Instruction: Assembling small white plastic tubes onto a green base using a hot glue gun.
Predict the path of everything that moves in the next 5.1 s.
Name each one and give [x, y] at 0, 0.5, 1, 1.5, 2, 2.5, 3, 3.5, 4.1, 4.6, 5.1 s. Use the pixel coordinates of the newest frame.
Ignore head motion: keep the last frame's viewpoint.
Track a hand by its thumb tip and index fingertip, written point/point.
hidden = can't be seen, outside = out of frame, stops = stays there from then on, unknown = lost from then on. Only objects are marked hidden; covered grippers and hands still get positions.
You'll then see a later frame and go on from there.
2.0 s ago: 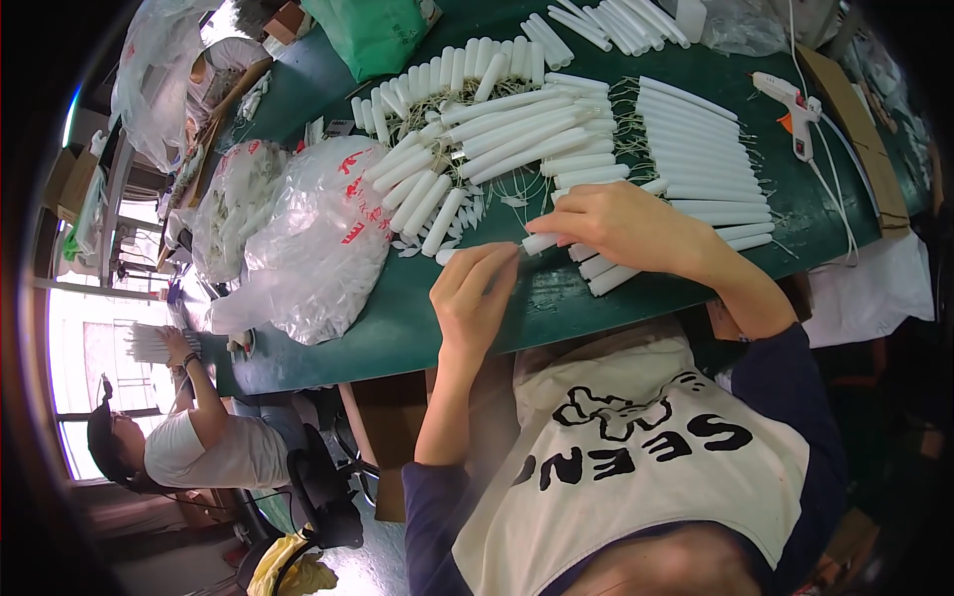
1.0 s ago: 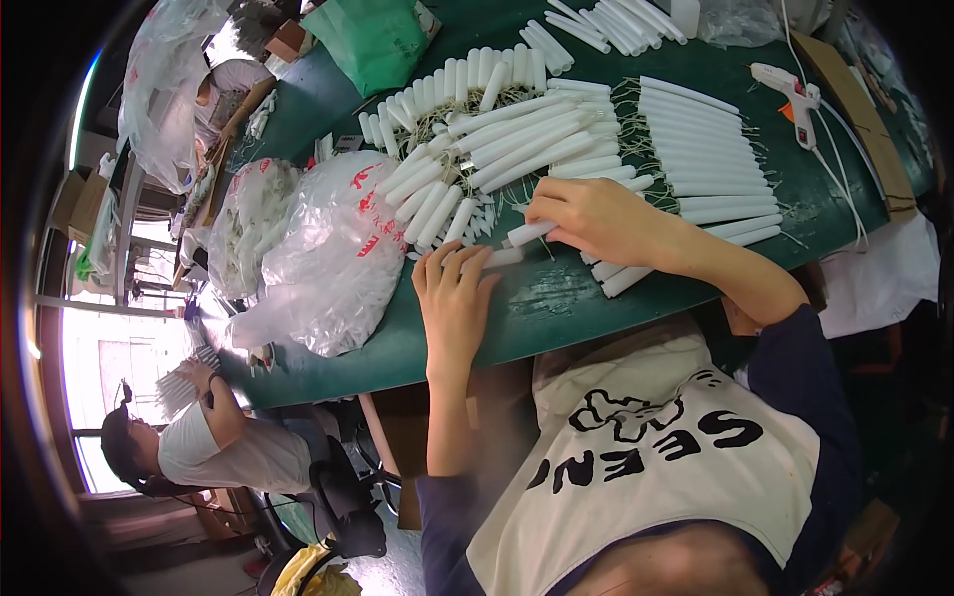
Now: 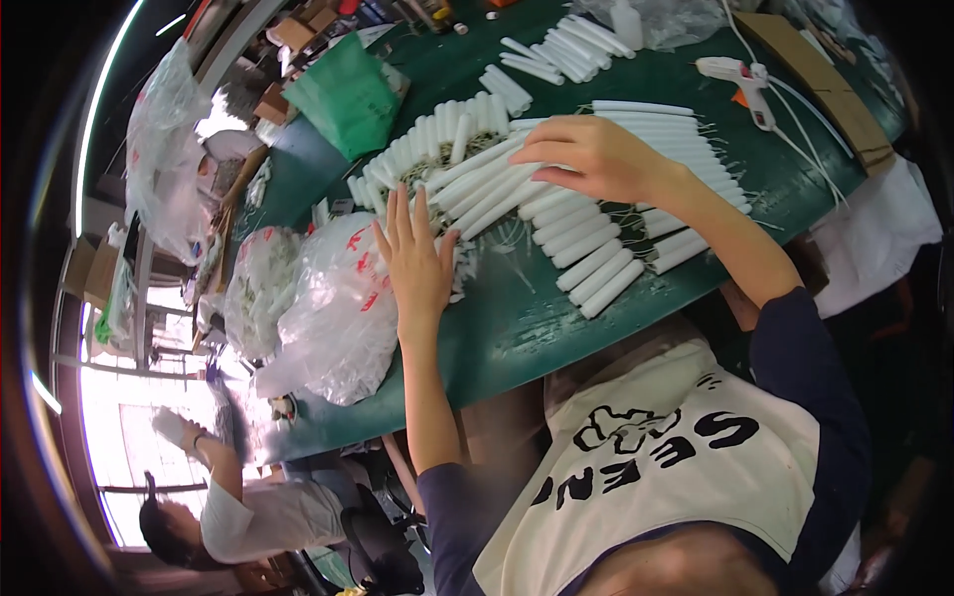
white hot glue gun: [742, 79] [742, 79] [742, 79] [724, 73] [781, 101] [830, 196] [821, 218] stops
left hand: [453, 228]/[418, 190] [504, 209]/[455, 159] [547, 249]/[501, 184] [578, 275]/[550, 214] [741, 238]/[748, 220] [741, 221]/[742, 216] [738, 224]/[744, 211] [738, 218]/[744, 205] stops
right hand: [544, 174]/[522, 157] [802, 104]/[826, 103] [768, 107]/[783, 102] [724, 99]/[751, 85] [779, 122]/[779, 111] [830, 210]/[835, 197] [817, 233]/[834, 214] stops

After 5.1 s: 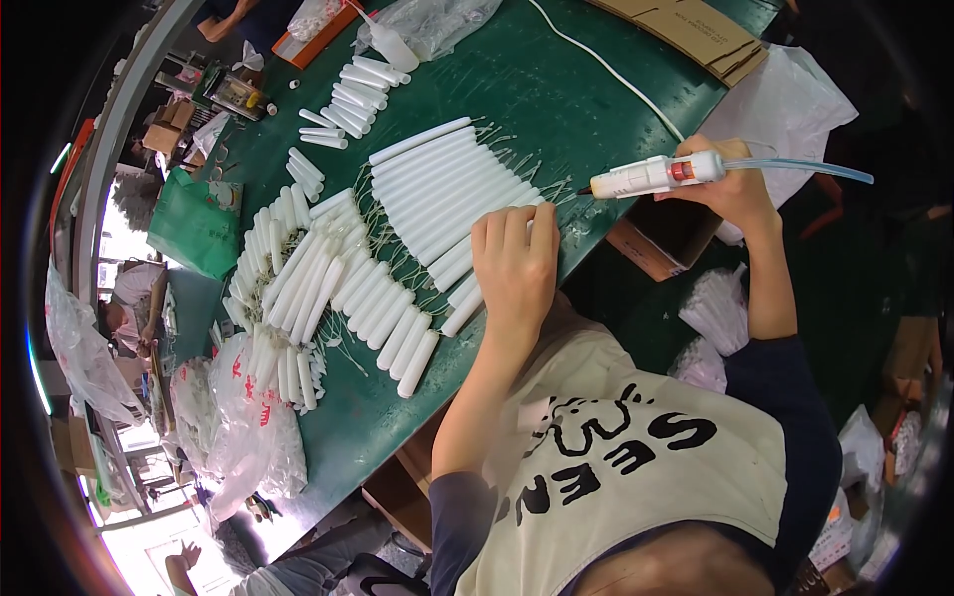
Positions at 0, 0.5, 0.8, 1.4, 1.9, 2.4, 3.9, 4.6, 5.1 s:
white hot glue gun: [657, 176] [664, 173] [679, 171] [666, 165] [657, 173] [653, 173] [663, 174] [657, 176] [656, 178]
right hand: [658, 195]/[683, 162] [666, 191]/[683, 156] [674, 183]/[681, 160] [664, 183]/[686, 155] stops

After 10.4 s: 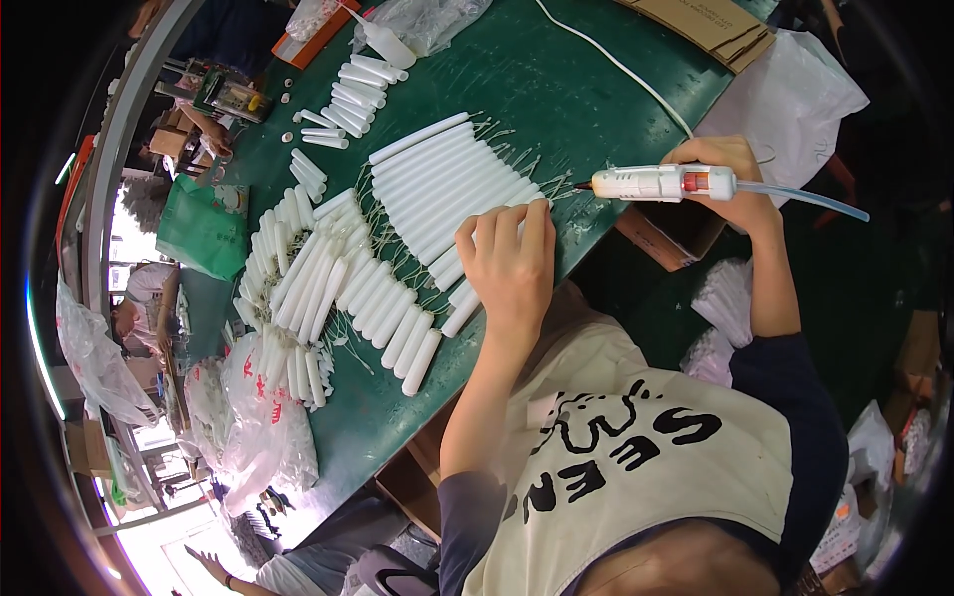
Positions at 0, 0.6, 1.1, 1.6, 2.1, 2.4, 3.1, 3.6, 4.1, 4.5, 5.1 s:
white hot glue gun: [662, 183] [660, 189] [662, 182] [660, 171] [665, 183] [670, 178] [667, 168] [643, 76] [620, 64] stops
long white plastic tube with wires: [495, 286] [493, 287] [493, 287] [493, 287] [493, 287] [492, 287] [492, 286] [491, 284] [491, 284] [488, 291] [524, 266]
left hand: [541, 212]/[539, 203] [541, 213]/[538, 202] [540, 211]/[539, 203] [538, 209]/[537, 204] [534, 209]/[532, 204] [535, 210]/[533, 205] [528, 210]/[528, 203] [529, 210]/[529, 203] [534, 212]/[532, 205] [542, 222]/[540, 215] [559, 227]/[556, 219]
right hand: [671, 181]/[673, 164] [670, 182]/[673, 168] [673, 178]/[674, 163] [668, 176]/[673, 157] [669, 191]/[673, 170] [666, 188]/[675, 166] [661, 188]/[674, 161] [641, 104]/[645, 89] [618, 95]/[635, 73] [666, 126]/[703, 114] [371, 373]/[361, 364]

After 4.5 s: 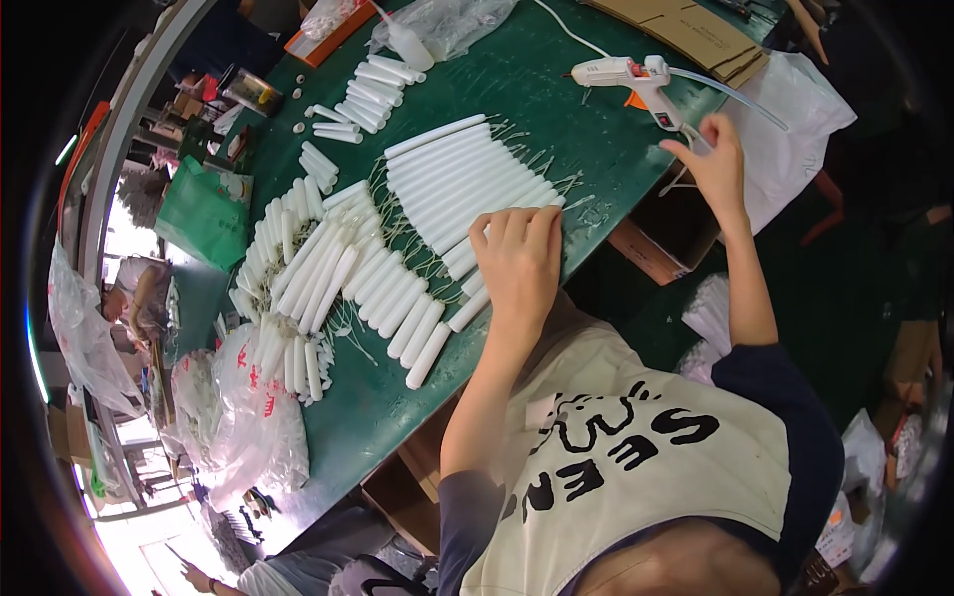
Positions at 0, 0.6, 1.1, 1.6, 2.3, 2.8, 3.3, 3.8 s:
long white plastic tube with wires: [501, 282] [534, 261] [524, 245] [499, 281] stops
left hand: [556, 217]/[554, 210] [570, 224]/[568, 215] [572, 213]/[569, 213] [572, 229]/[568, 221] [567, 229]/[570, 217] [563, 227]/[570, 216] [572, 226]/[575, 216] [575, 228]/[573, 219]
right hand: [669, 136]/[704, 126] [380, 358]/[370, 347] [367, 324]/[354, 319] [466, 302]/[438, 297] [625, 202]/[621, 191] [617, 209]/[616, 196] [613, 212]/[612, 200] unknown

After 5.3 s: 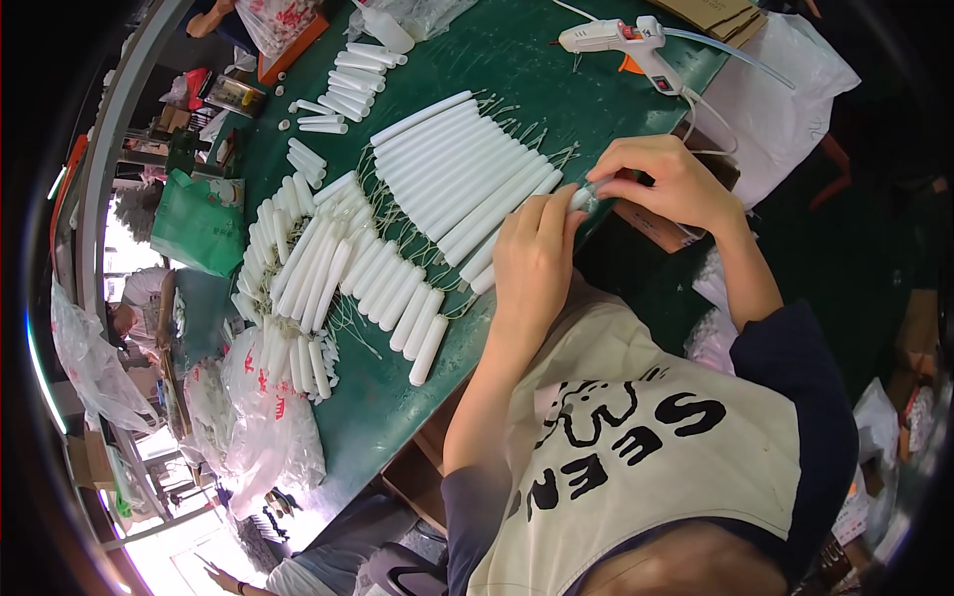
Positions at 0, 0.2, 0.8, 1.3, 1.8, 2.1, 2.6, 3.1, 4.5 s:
left hand: [579, 215]/[573, 192] [577, 217]/[575, 194] [574, 217]/[573, 192] [580, 218]/[577, 193] [579, 215]/[575, 195] [580, 215]/[575, 197] [580, 220]/[574, 197] [577, 221]/[577, 198] [564, 198]/[555, 179]
right hand: [604, 188]/[599, 175] [600, 190]/[596, 182] [596, 202]/[590, 190] [599, 207]/[591, 184] [595, 207]/[602, 197] [614, 191]/[610, 182] [609, 200]/[603, 182] [601, 203]/[610, 195] [693, 116]/[687, 112]

